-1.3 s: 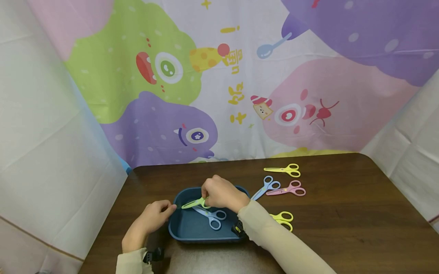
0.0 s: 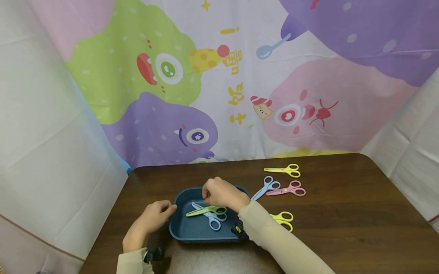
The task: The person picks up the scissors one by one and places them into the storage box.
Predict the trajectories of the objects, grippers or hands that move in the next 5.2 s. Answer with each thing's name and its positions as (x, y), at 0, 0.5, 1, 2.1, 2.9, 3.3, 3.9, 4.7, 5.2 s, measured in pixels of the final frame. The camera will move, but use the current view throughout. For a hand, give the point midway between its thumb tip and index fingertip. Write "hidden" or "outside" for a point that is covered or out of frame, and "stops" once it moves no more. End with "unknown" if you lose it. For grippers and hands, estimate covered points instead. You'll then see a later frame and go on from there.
right hand: (203, 198) (203, 196) (206, 194) (219, 190) (238, 185) (243, 180) (246, 178) (255, 180) (262, 182)

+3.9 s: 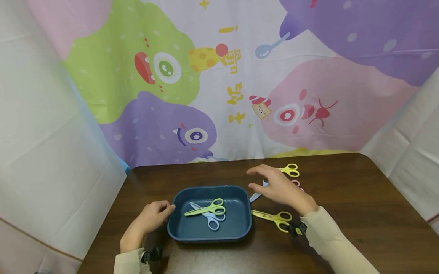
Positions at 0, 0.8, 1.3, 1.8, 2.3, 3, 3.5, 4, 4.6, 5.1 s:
right hand: (245, 178) (254, 180) (260, 182) (269, 183) (276, 184) (285, 184) (288, 185) stops

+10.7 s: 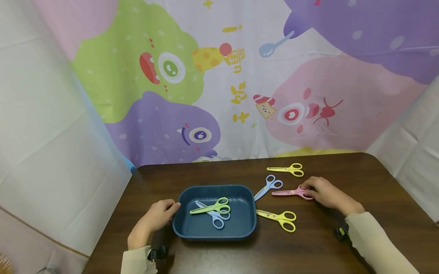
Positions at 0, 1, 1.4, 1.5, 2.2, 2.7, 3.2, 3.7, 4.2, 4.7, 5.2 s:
pink scissors: (294, 193) (279, 182) (271, 179) (269, 179) (258, 179) (248, 182) (239, 182) (233, 184) (224, 186) (216, 188) (210, 192)
right hand: (296, 188) (284, 180) (276, 178) (274, 177) (263, 177) (255, 179) (246, 180) (240, 182) (233, 183) (225, 185) (218, 188)

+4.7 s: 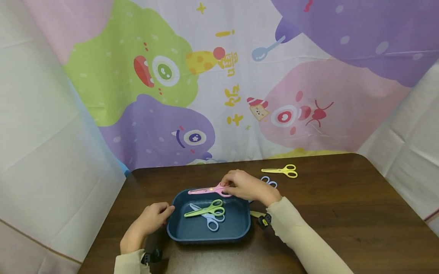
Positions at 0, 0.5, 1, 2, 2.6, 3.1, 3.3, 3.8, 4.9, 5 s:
pink scissors: (211, 190) (205, 194) (199, 199) (199, 205) (206, 205) stops
right hand: (220, 186) (213, 190) (208, 195) (207, 199) (205, 196) (214, 193) (219, 192) (234, 187) (271, 193) (274, 196)

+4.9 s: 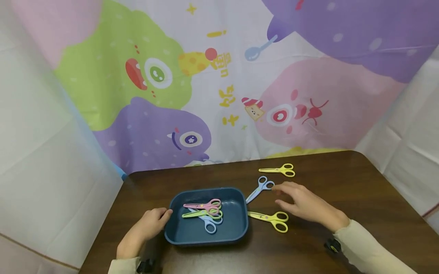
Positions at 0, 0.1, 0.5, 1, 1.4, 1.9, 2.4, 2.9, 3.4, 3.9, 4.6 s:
right hand: (268, 193) (271, 196) (278, 196) (282, 200) (278, 206) (272, 209) (271, 211) (271, 215) stops

